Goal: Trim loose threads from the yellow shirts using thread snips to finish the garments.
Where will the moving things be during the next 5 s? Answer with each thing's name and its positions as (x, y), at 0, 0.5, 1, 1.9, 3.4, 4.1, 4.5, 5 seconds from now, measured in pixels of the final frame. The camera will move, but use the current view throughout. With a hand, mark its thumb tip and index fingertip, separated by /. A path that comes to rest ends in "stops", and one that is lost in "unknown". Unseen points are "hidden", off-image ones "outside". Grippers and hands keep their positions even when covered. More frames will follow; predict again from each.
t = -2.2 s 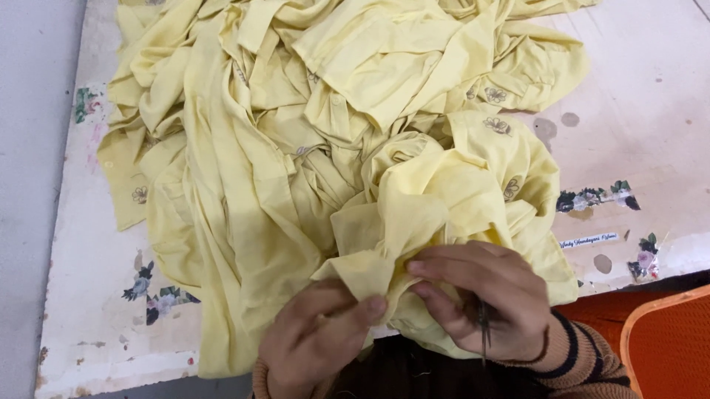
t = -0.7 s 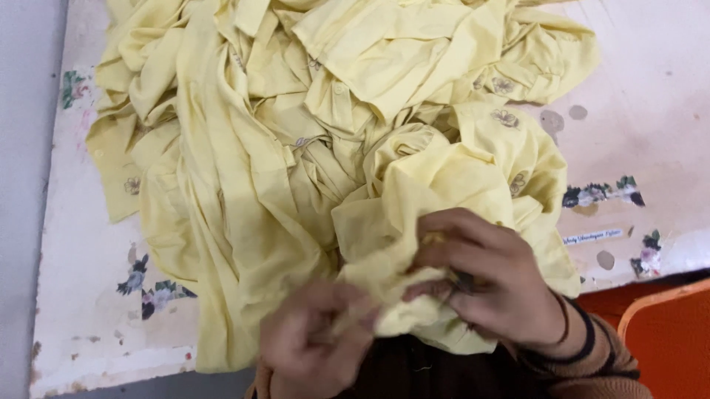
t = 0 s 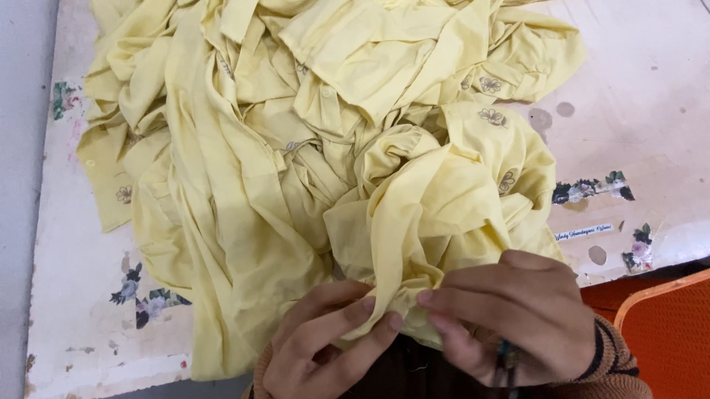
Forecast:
teal-handled thread snips: (507, 364) (528, 297) (469, 292) (527, 281) (503, 299) (572, 322) (504, 279) (453, 285)
left hand: (391, 315)/(394, 315) (410, 327)/(400, 310) (422, 335)/(397, 298) (400, 292)/(403, 277) (401, 317)/(411, 306) (402, 314)/(419, 303) (398, 307)/(417, 301) (404, 306)/(424, 298)
right hand: (431, 315)/(426, 296) (464, 299)/(454, 303) (427, 325)/(426, 319) (463, 274)/(474, 250) (458, 316)/(468, 310) (487, 311)/(483, 292) (482, 293)/(472, 270) (458, 281)/(445, 285)

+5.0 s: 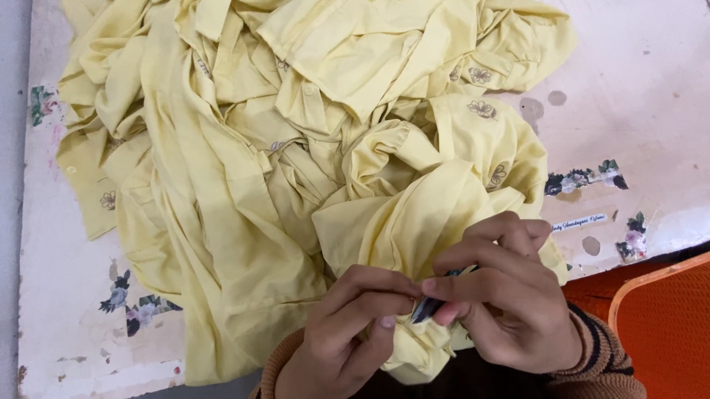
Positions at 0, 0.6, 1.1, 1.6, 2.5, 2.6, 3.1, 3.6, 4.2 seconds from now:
yellow embroidered shirt: (427, 222) (424, 223) (422, 221) (416, 222) (427, 238) (416, 236) (399, 234) (416, 220) (400, 223)
teal-handled thread snips: (442, 293) (494, 309) (503, 298) (440, 302) (502, 180) (484, 182) (447, 151) (423, 315) (512, 307)
left hand: (390, 319)/(411, 308) (396, 319)/(411, 308) (425, 334)/(412, 316) (407, 331)/(397, 314) (370, 348)/(395, 334) (360, 311)/(383, 304) (29, 334)/outside (336, 271)/(290, 199) (346, 283)/(297, 231)
right hand: (447, 289)/(433, 293) (467, 323)/(453, 290) (452, 300)/(442, 303) (441, 309)/(431, 298) (469, 183)/(479, 139) (466, 189)/(463, 167) (442, 153)/(431, 122) (401, 314)/(409, 322) (456, 249)/(448, 243)

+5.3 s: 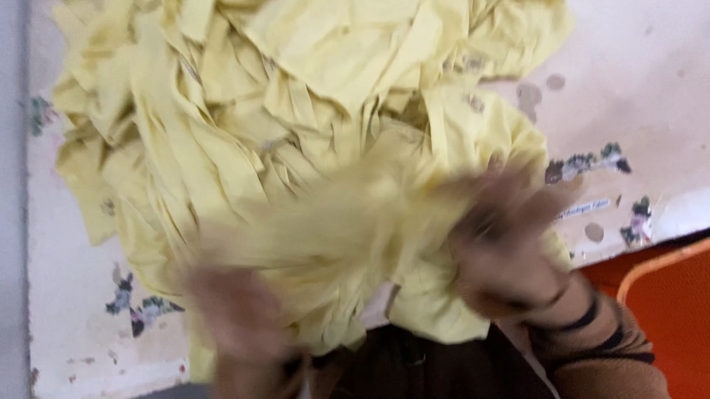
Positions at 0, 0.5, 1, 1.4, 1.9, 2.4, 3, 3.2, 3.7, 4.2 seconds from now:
yellow embroidered shirt: (372, 227) (377, 230) (338, 209) (258, 233) (303, 225) (304, 236) (304, 231) (294, 234) (311, 234) (306, 235)
teal-handled thread snips: (484, 231) (467, 182) (607, 134) (403, 185) (459, 230) (406, 260) (419, 274) (403, 288) (442, 270) (418, 323)
left hand: (248, 296)/(240, 289) (275, 286)/(293, 257) (47, 170)/(2, 191) (336, 256)/(365, 230) (289, 276)/(274, 265) (304, 294)/(296, 239) (308, 295)/(272, 248) (257, 312)/(317, 238) (355, 310)/(334, 306) (351, 317)/(348, 300)
right hand: (548, 205)/(485, 170) (438, 180)/(426, 161) (591, 105)/(595, 122) (371, 195)/(368, 134) (468, 258)/(463, 198) (381, 266)/(366, 263) (387, 312)/(380, 271) (425, 348)/(385, 235) (433, 307)/(420, 256) (398, 284)/(401, 277)

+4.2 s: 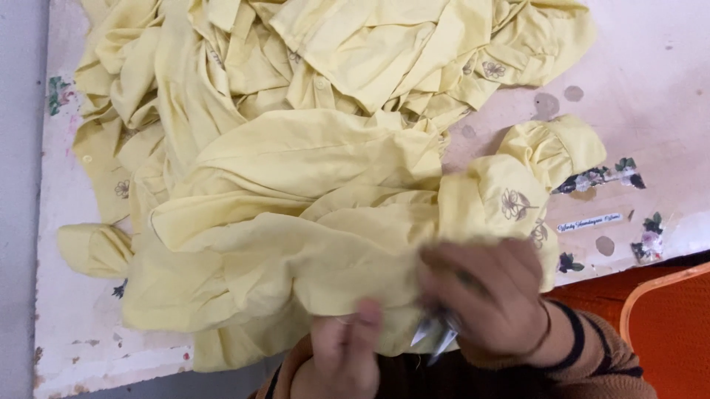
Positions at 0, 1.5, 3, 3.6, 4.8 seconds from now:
teal-handled thread snips: (440, 321) (464, 328) (470, 341) (460, 273) (466, 293)
left hand: (369, 312)/(366, 295) (382, 267)/(395, 267) (398, 276)/(389, 287) (388, 282)/(382, 300) (379, 299)/(387, 298)
right hand: (422, 281)/(424, 275) (412, 285)/(414, 276) (418, 284)/(415, 269) (439, 281)/(437, 264) (440, 295)/(436, 286)

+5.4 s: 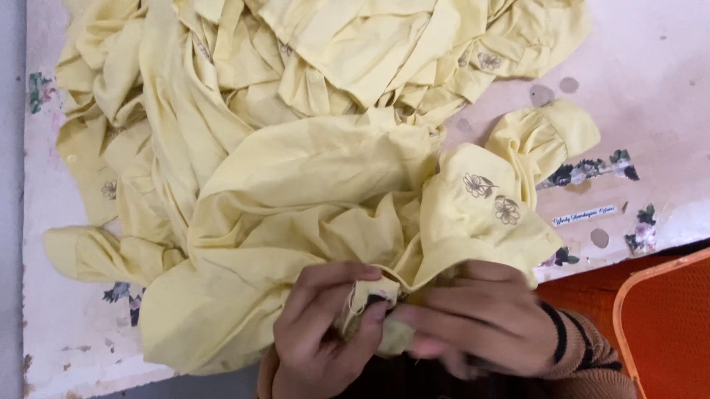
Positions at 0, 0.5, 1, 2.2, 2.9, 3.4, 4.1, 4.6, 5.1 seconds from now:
yellow embroidered shirt: (338, 227) (338, 229) (333, 231) (352, 221) (358, 229) (347, 228) (357, 224) (356, 225) (361, 225)
teal-handled thread snips: (479, 364) (466, 356) (456, 296) (493, 242) (491, 279) (435, 279) (478, 291) (462, 262) (437, 292)
left hand: (382, 303)/(370, 287) (386, 309)/(373, 305) (387, 314)/(374, 310) (348, 265)/(360, 258) (383, 309)/(394, 319) (382, 302)/(373, 300) (369, 299)/(377, 294) (387, 301)/(389, 294) (376, 311)/(386, 303)
right hand: (414, 342)/(405, 312) outside/(447, 325) (412, 290)/(430, 308) (463, 214)/(429, 193) (416, 291)/(417, 274) (412, 296)/(397, 271) (482, 293)/(458, 257) (482, 256)/(459, 266) (422, 296)/(432, 279)

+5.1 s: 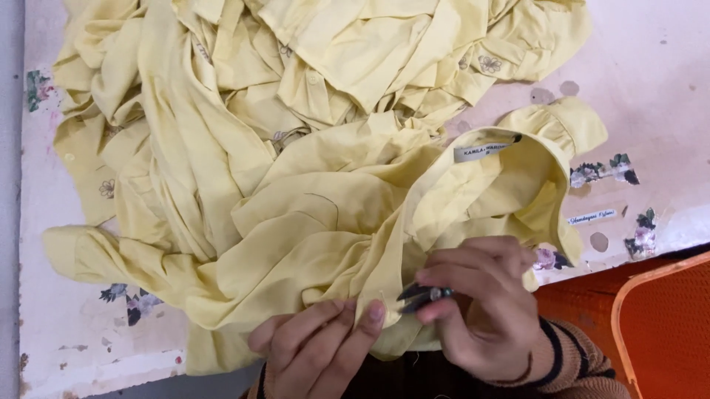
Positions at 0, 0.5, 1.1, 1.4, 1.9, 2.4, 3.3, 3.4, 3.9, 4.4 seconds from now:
yellow embroidered shirt: (355, 227) (352, 234) (351, 236) (354, 231) (340, 233) (336, 232) (341, 231) (339, 232) (341, 230) (345, 228)
teal-handled thread snips: (430, 294) (440, 310) (466, 335) (464, 369) (432, 318) (371, 305) (469, 290) (454, 292) (453, 356) (523, 344)
left hand: (369, 314)/(380, 305) (365, 307)/(376, 306) (366, 320)/(378, 314) (384, 368)/(387, 356) (377, 331)/(344, 346) (374, 334)/(351, 338) (396, 336)/(359, 327) (396, 330)/(361, 327) (363, 317)/(357, 311) (358, 312)/(346, 314)
right hand: (415, 298)/(425, 281) (435, 299)/(445, 298) (415, 391)/(449, 282) (429, 306)/(436, 302) (445, 337)/(415, 284) (387, 283)/(361, 292) (452, 308)/(392, 315) (367, 351)/(381, 315) (382, 320)/(384, 299) (458, 303)/(470, 293)

